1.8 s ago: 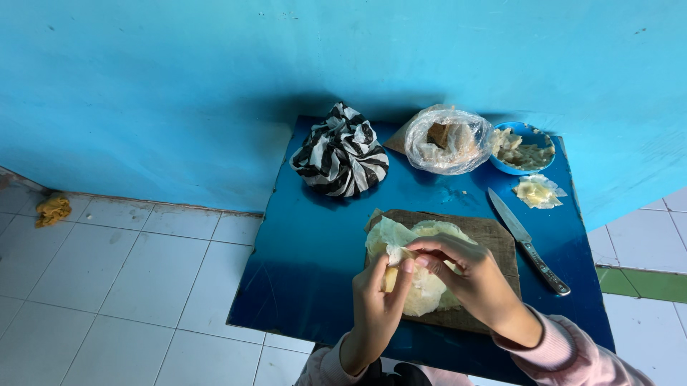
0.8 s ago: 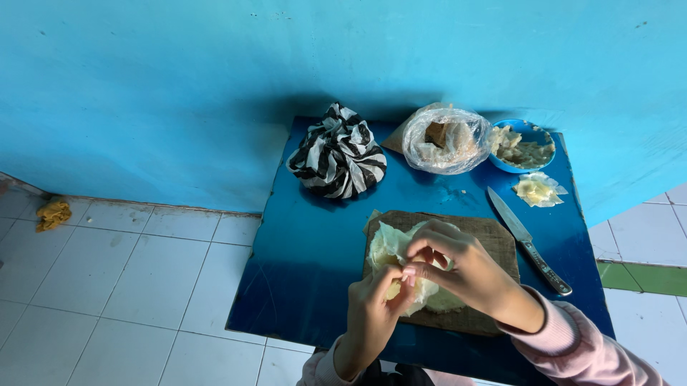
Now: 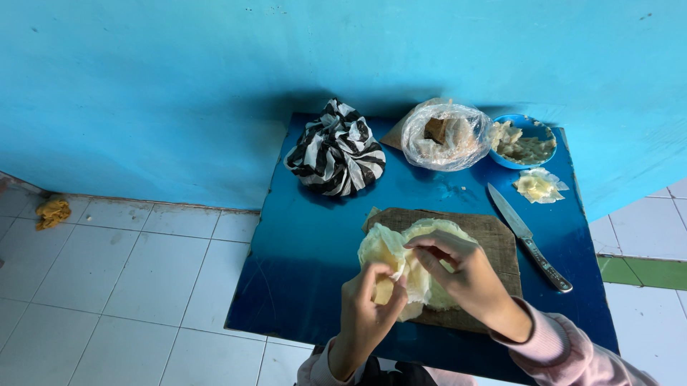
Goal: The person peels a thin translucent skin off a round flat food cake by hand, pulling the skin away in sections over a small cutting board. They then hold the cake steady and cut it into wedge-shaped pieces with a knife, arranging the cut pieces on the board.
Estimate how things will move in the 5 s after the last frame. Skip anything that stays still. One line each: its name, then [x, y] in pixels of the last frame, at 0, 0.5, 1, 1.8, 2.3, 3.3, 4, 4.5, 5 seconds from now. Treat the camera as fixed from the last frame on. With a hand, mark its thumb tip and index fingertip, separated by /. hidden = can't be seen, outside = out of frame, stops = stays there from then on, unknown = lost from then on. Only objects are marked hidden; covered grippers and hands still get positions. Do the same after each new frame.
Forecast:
stack of thin round wrappers: [391, 270] [379, 265] [384, 268] [388, 279] [398, 283] [382, 280] [356, 278] [397, 295] [403, 325]
thin translucent wrapper sheet: hidden hidden hidden [416, 244] [447, 220] [548, 148] [433, 266] [440, 270] [440, 270]
left hand: [404, 281]/[393, 277] [389, 262]/[383, 249] [386, 261]/[383, 263] [380, 268]/[379, 268] [367, 265]/[373, 263] [348, 267]/[355, 264] [324, 265]/[325, 258] [371, 275]/[373, 265] [403, 306]/[406, 290]
right hand: [419, 258]/[408, 245] [398, 264]/[396, 248] [414, 239]/[413, 234] [425, 211]/[424, 206] [481, 174]/[477, 175] [588, 100]/[581, 112] [430, 233]/[436, 229] [429, 229]/[418, 210] [417, 289]/[418, 277]

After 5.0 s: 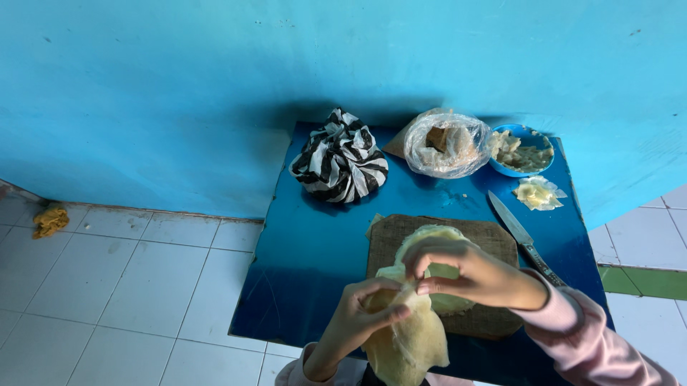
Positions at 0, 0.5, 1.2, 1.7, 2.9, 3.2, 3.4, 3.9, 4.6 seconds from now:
stack of thin round wrappers: [406, 332] [389, 299] [357, 291] [374, 298] [490, 177] [477, 189] [471, 204] [457, 181] [454, 179]
thin translucent wrapper sheet: hidden [444, 249] [444, 264] [440, 270] [445, 281] stops
left hand: [405, 313]/[408, 297] [391, 280]/[396, 271] [341, 265]/[348, 260] [366, 284]/[376, 271] [449, 134]/[479, 137] [433, 171]/[488, 160] [429, 183]/[486, 174] [420, 188]/[463, 184] [434, 207]/[469, 203]
right hand: [419, 296]/[420, 284] [461, 231]/[459, 217] [435, 297]/[412, 281] [443, 244]/[444, 235] [536, 151]/[558, 115] [496, 153]/[542, 113] [483, 180]/[504, 162] [435, 234]/[443, 217] [449, 250]/[457, 228]

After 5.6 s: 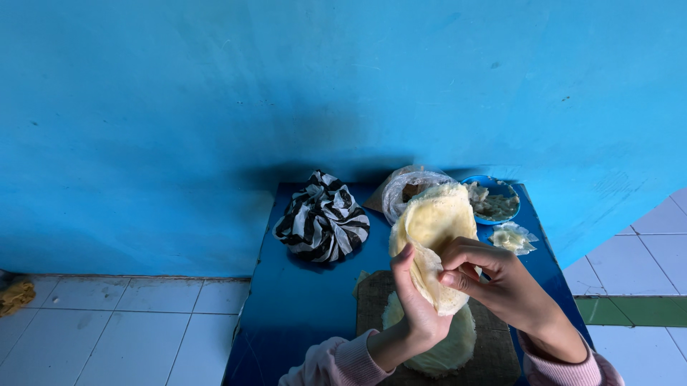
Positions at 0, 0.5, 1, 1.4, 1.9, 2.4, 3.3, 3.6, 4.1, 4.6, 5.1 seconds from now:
stack of thin round wrappers: [435, 236] [445, 236] [441, 218] [439, 224] [427, 215] [409, 217] [324, 189] [346, 195] [366, 201] [377, 204] [394, 209]
thin translucent wrapper sheet: hidden hidden hidden hidden hidden [458, 215] [457, 284] [428, 323] stops
left hand: [406, 252]/[439, 230] [426, 247]/[461, 241] [430, 229]/[456, 224] [414, 231]/[446, 220] [427, 231]/[450, 226] [393, 231]/[415, 208] [282, 208]/[299, 180] [302, 209]/[323, 181] [323, 209]/[345, 185] [331, 207]/[358, 187] [349, 211]/[376, 191]
right hand: [445, 280]/[443, 280] [441, 273]/[434, 261] [444, 239]/[440, 226] [449, 230]/[450, 223] [454, 225]/[449, 223] [493, 197]/[484, 207] [444, 264]/[436, 254] [423, 318]/[403, 298] [390, 355]/[396, 318] [461, 307]/[455, 284] [443, 299]/[443, 288]

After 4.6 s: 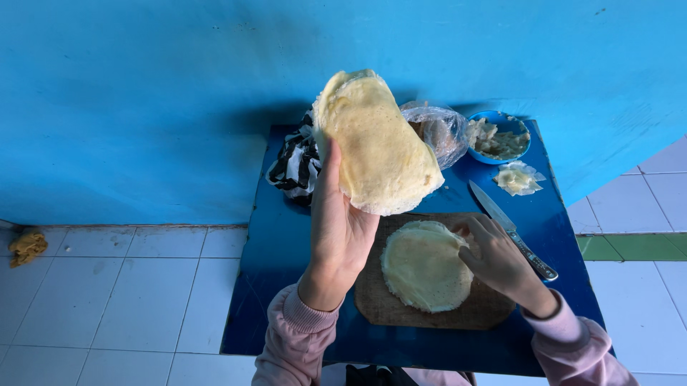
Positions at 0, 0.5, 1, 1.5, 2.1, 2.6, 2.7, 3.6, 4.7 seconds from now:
stack of thin round wrappers: [376, 145] [395, 150] [400, 153] [410, 157] [421, 163] [421, 163] [421, 163] [458, 198] [440, 174]
thin translucent wrapper sheet: [427, 266] [428, 266] [427, 267] [426, 269] [427, 270] [428, 271] [428, 271] [443, 294] [443, 294]
left hand: [326, 149]/[355, 127] [346, 153]/[375, 131] [353, 152]/[382, 133] [363, 156]/[392, 141] [375, 157]/[406, 142] [376, 157]/[409, 143] [378, 159]/[410, 145] [412, 188]/[458, 182] [450, 219]/[453, 172]
right hand: [459, 248]/[454, 227] [441, 241]/[442, 230] [439, 254]/[439, 244] [438, 252]/[439, 239] [438, 248]/[440, 233] [439, 249]/[437, 229] [438, 246]/[439, 226] [442, 275]/[465, 246] [460, 204]/[451, 201]

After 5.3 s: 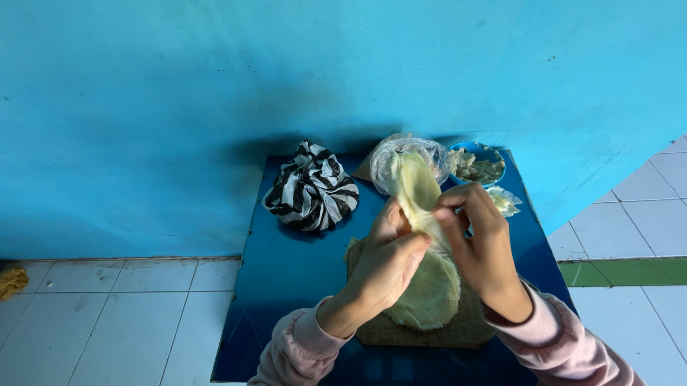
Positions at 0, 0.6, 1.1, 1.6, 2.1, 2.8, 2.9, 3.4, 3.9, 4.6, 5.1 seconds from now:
stack of thin round wrappers: [419, 198] [415, 201] [412, 207] [421, 236] [389, 328] [298, 309] [295, 310] [314, 308] [350, 327] [434, 226] [435, 211]
thin translucent wrapper sheet: hidden hidden [439, 197] [448, 207] [480, 232] [437, 248] [415, 294] [414, 296] [416, 298] [425, 284] [425, 284]
left hand: [428, 236]/[430, 194] [435, 248]/[433, 205] [427, 226]/[430, 198] [413, 268]/[422, 246] [365, 323]/[379, 297] [270, 315]/[282, 307] [268, 316]/[280, 306] [284, 313]/[300, 303] [321, 315]/[339, 308] [411, 217]/[430, 224] [398, 198]/[427, 198]
right hand: [437, 212]/[441, 206] [431, 209]/[441, 201] [458, 185]/[452, 191] [472, 178]/[453, 183] [499, 182]/[484, 194] [427, 280]/[409, 261] [404, 310]/[391, 284] [386, 335]/[383, 309] [411, 290]/[410, 281] [469, 209]/[463, 193] [445, 204]/[468, 195]

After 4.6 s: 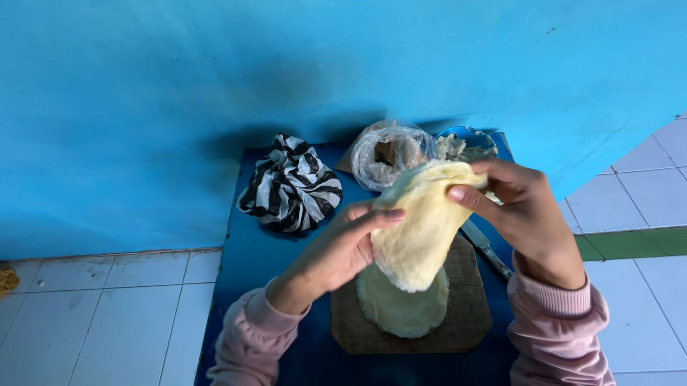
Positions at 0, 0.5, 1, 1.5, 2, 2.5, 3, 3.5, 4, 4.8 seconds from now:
stack of thin round wrappers: [423, 221] [422, 207] [414, 192] [410, 191] [408, 184] [391, 208] [385, 246] [391, 290] [373, 253] [344, 321]
thin translucent wrapper sheet: hidden hidden hidden hidden hidden hidden hidden [443, 284] [466, 222] [445, 250]
left hand: [397, 214]/[418, 217] [382, 195]/[414, 192] [384, 210]/[417, 200] [384, 221]/[416, 209] [411, 235]/[430, 225] [389, 232]/[383, 212] [409, 285]/[376, 247] [376, 292]/[361, 252] [333, 276]/[336, 234] [311, 315]/[311, 293]
right hand: [460, 201]/[453, 183] [432, 200]/[457, 190] [412, 224]/[418, 210] [413, 223]/[421, 212] [418, 217]/[438, 203] [400, 229]/[412, 219] [419, 276]/[410, 244] [496, 238]/[479, 244] [538, 186]/[509, 194] [424, 222]/[421, 217]

